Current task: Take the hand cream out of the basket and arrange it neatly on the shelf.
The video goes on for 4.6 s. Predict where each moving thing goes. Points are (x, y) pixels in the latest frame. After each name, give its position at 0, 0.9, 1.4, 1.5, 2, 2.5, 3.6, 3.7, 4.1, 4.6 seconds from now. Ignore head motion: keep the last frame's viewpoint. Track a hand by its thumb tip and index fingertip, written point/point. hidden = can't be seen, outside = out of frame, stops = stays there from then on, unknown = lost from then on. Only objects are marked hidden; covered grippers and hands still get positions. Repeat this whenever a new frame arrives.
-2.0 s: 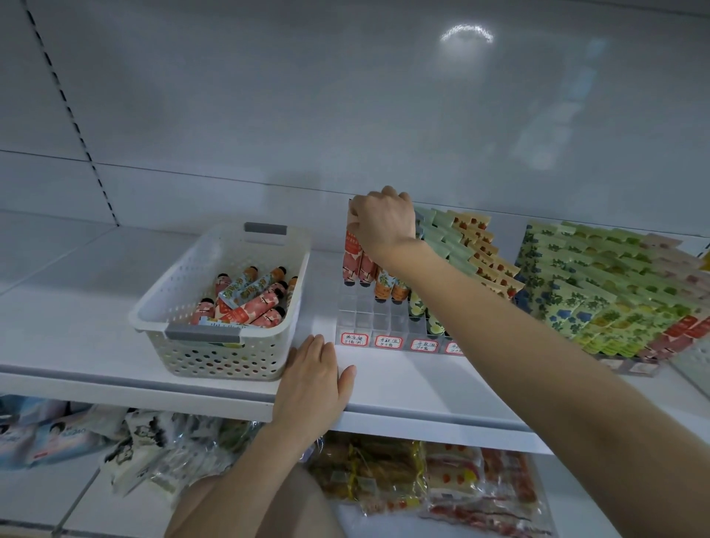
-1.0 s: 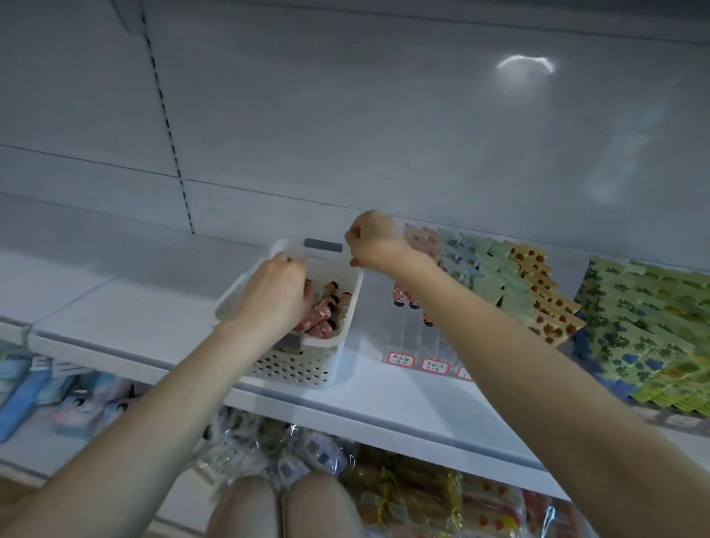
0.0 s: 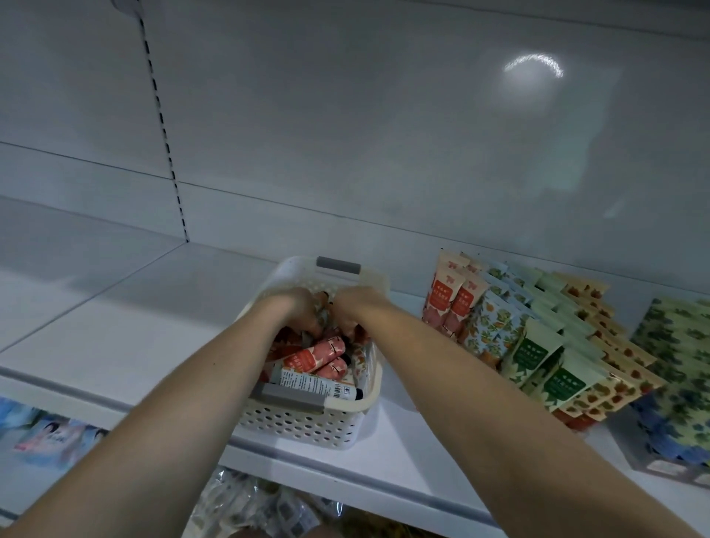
blue orange-print hand cream tube: hidden (402, 263) outside outside (605, 407) (553, 391) (540, 376) (540, 375) (541, 376) (549, 382)
blue orange-print hand cream tube: hidden (320, 235) (426, 322) (432, 346) (446, 384) (452, 399) (448, 400) (448, 400) (460, 403) (458, 401)
blue orange-print hand cream tube: hidden (282, 218) (377, 298) (387, 322) (406, 361) (415, 379) (415, 381) (414, 381) (426, 381) (422, 379)
pink and red hand cream tube: hidden (321, 310) (411, 422) (417, 448) (426, 480) (432, 500) (433, 499) (432, 499) (445, 501) (441, 500)
left hand: (319, 334)/(307, 322) (328, 248)/(319, 239) (425, 341)/(420, 323) (433, 366)/(428, 351) (446, 406)/(440, 390) (454, 420)/(451, 398) (453, 420)/(447, 400) (454, 420)/(447, 397) (464, 419)/(461, 400) (464, 419)/(459, 397)
right hand: (345, 326)/(343, 314) (394, 244)/(408, 255) (654, 309)/(603, 295) (643, 336)/(609, 315) (534, 350)/(547, 339) (505, 347)/(529, 364) (549, 324)/(529, 330) (552, 325)/(530, 328) (548, 325)/(525, 322) (537, 318)/(528, 325)

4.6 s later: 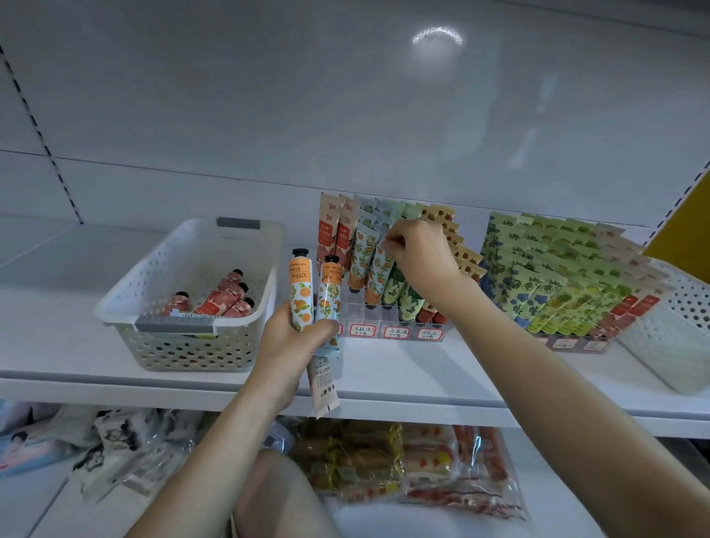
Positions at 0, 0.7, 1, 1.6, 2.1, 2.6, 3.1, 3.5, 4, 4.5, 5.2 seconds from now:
blue orange-print hand cream tube: (380, 270) (375, 287) stops
blue orange-print hand cream tube: (328, 304) (350, 265) (369, 276) (383, 255) (353, 267) (354, 268) (360, 266) (361, 268) (351, 278) stops
blue orange-print hand cream tube: (301, 294) (283, 271) (275, 242) (298, 284) (296, 292) (295, 292) (304, 290) (304, 285) (282, 260) (278, 266) (271, 275)
pink and red hand cream tube: (322, 380) (311, 357) (299, 331) (312, 369) (315, 373) (314, 371) (325, 366) (324, 361) (344, 318) (363, 278) (340, 244)
left hand: (338, 320)/(331, 302) (326, 290)/(319, 275) (319, 265)/(313, 256) (324, 311)/(326, 291) (329, 313)/(324, 298) (328, 311)/(322, 299) (339, 310)/(331, 298) (337, 304)/(330, 292) (324, 270)/(317, 271) (324, 266)/(319, 277) (318, 282)/(286, 303)
right hand: (396, 237)/(393, 245) (384, 226)/(381, 233) (382, 266)/(370, 272) (377, 249)/(382, 213) (365, 260)/(379, 268) (382, 232)/(380, 240) (384, 235)/(380, 240) (368, 234)/(379, 235) (383, 214)/(378, 228) (383, 276)/(375, 280) (352, 217)/(362, 234)

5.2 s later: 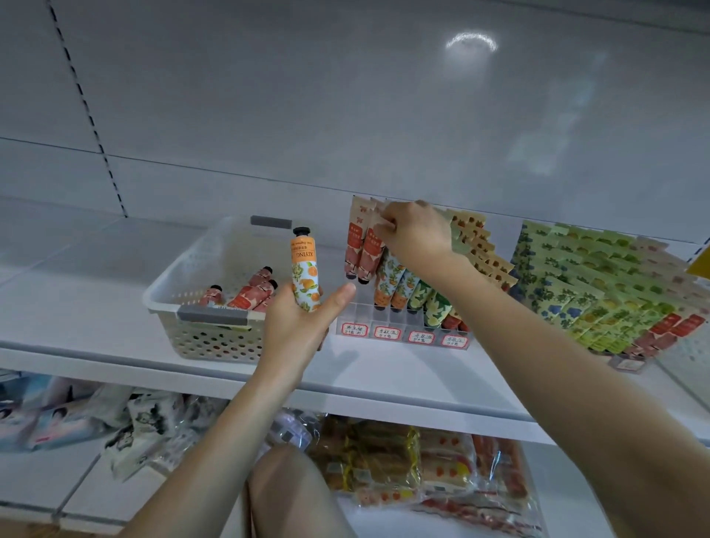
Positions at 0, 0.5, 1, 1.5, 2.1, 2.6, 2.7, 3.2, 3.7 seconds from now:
blue orange-print hand cream tube: (305, 273) (309, 274) (316, 271) (316, 270) (317, 270) (323, 272) (333, 268) (316, 453) outside
left hand: (349, 283)/(318, 301) (352, 283)/(325, 300) (333, 265)/(333, 289) (332, 264)/(333, 289) (324, 264)/(330, 283) (332, 286)/(334, 284) (340, 288)/(342, 280) (337, 277)/(338, 284) (304, 382)/(303, 375)
right hand: (383, 221)/(392, 237) (383, 225)/(383, 216) (372, 225)/(381, 217) (398, 216)/(388, 221) (385, 215)/(388, 223) (382, 201)/(391, 217) (374, 190)/(379, 211) (368, 249)/(368, 273) (344, 353)/(341, 367)

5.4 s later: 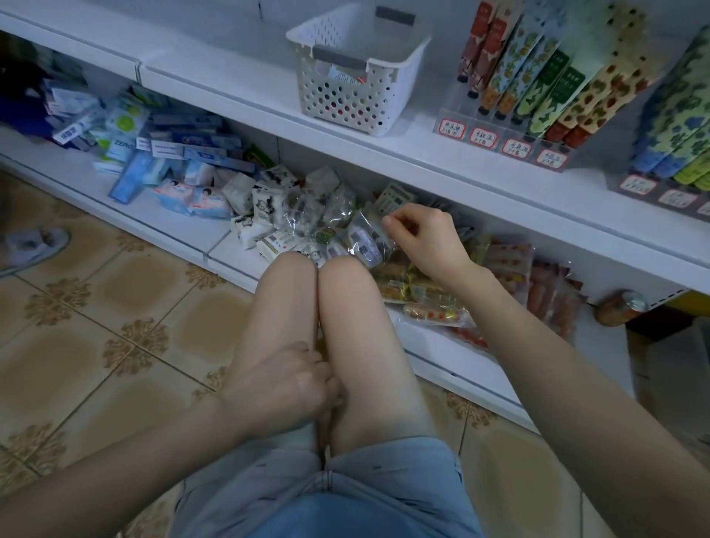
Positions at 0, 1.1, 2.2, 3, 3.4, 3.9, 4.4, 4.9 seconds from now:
blue orange-print hand cream tube: (325, 422) (474, 22) (533, 53) (528, 62) (528, 61) (529, 61) (529, 63) (524, 66)
left hand: (342, 384)/(316, 388) (401, 50)/(421, 67) (439, 145)/(420, 161) (435, 151)/(422, 156) (435, 154)/(423, 155) (436, 152)/(421, 157) (440, 144)/(422, 158) (434, 152)/(421, 158)
right hand: (387, 217)/(390, 229) (508, 47)/(496, 48) (555, 32)/(556, 60) (543, 47)/(544, 71) (546, 54)/(551, 72) (554, 36)/(555, 45) (555, 36)/(559, 45) (541, 37)/(541, 55)

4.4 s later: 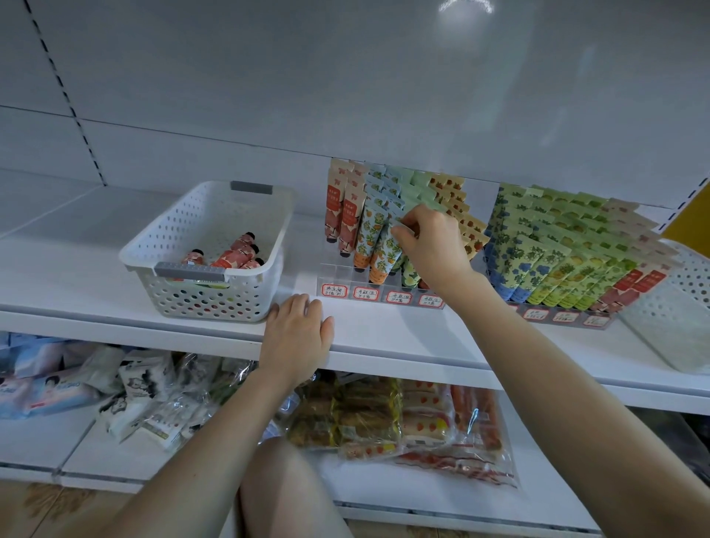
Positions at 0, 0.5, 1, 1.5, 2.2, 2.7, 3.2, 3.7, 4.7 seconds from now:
left hand: (326, 316)/(313, 324) (322, 319)/(311, 323) (324, 318)/(312, 325) (324, 317)/(313, 323) (325, 318)/(311, 328) (326, 316)/(312, 329) (329, 312)/(319, 316) (297, 241)/(285, 254) (238, 278)/(214, 265)
right hand: (400, 219)/(405, 220) (389, 219)/(393, 228) (389, 223)/(400, 219) (397, 224)/(401, 225) (397, 230)/(403, 231) (392, 232)/(401, 228) (393, 220)/(408, 217) (343, 189)/(345, 188) (232, 236)/(237, 239)

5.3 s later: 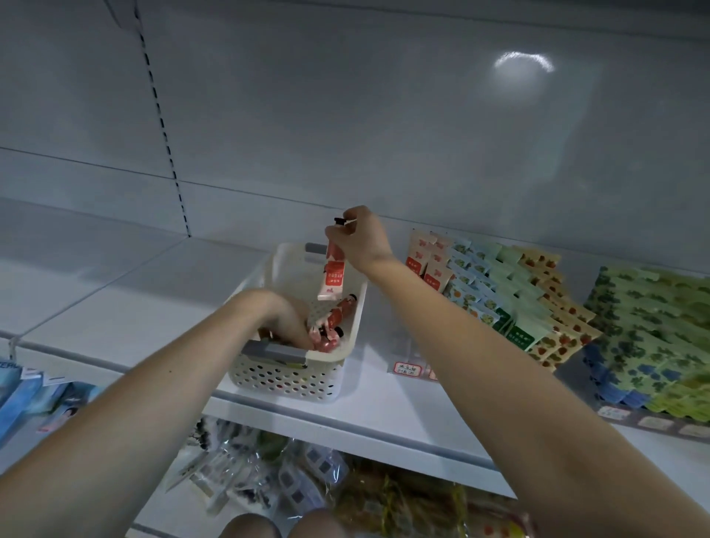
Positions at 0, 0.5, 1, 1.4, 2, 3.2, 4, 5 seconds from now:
pink and red hand cream tube: (334, 264) (369, 245) (393, 253) (401, 303) (413, 241) (411, 290) (424, 306) (424, 306)
blue orange-print hand cream tube: hidden (319, 299) (314, 261) (336, 260) (314, 259) (332, 265) (357, 249) (436, 291)
pink and red hand cream tube: (316, 333) (302, 302) (290, 288) (310, 283) (297, 274) (316, 279) (328, 264) (371, 258)
left hand: (316, 359)/(305, 351) (312, 331)/(302, 324) (340, 249)/(330, 246) (365, 264)/(350, 250) (330, 236)/(315, 230) (347, 244)/(335, 240) (373, 239)/(363, 226) (415, 256)/(410, 257)
right hand: (331, 230)/(336, 224) (374, 200)/(387, 199) (433, 236)/(424, 248) (415, 316)/(403, 309) (416, 224)/(427, 223) (431, 254)/(427, 252) (422, 188)/(414, 212) (440, 298)/(430, 284)

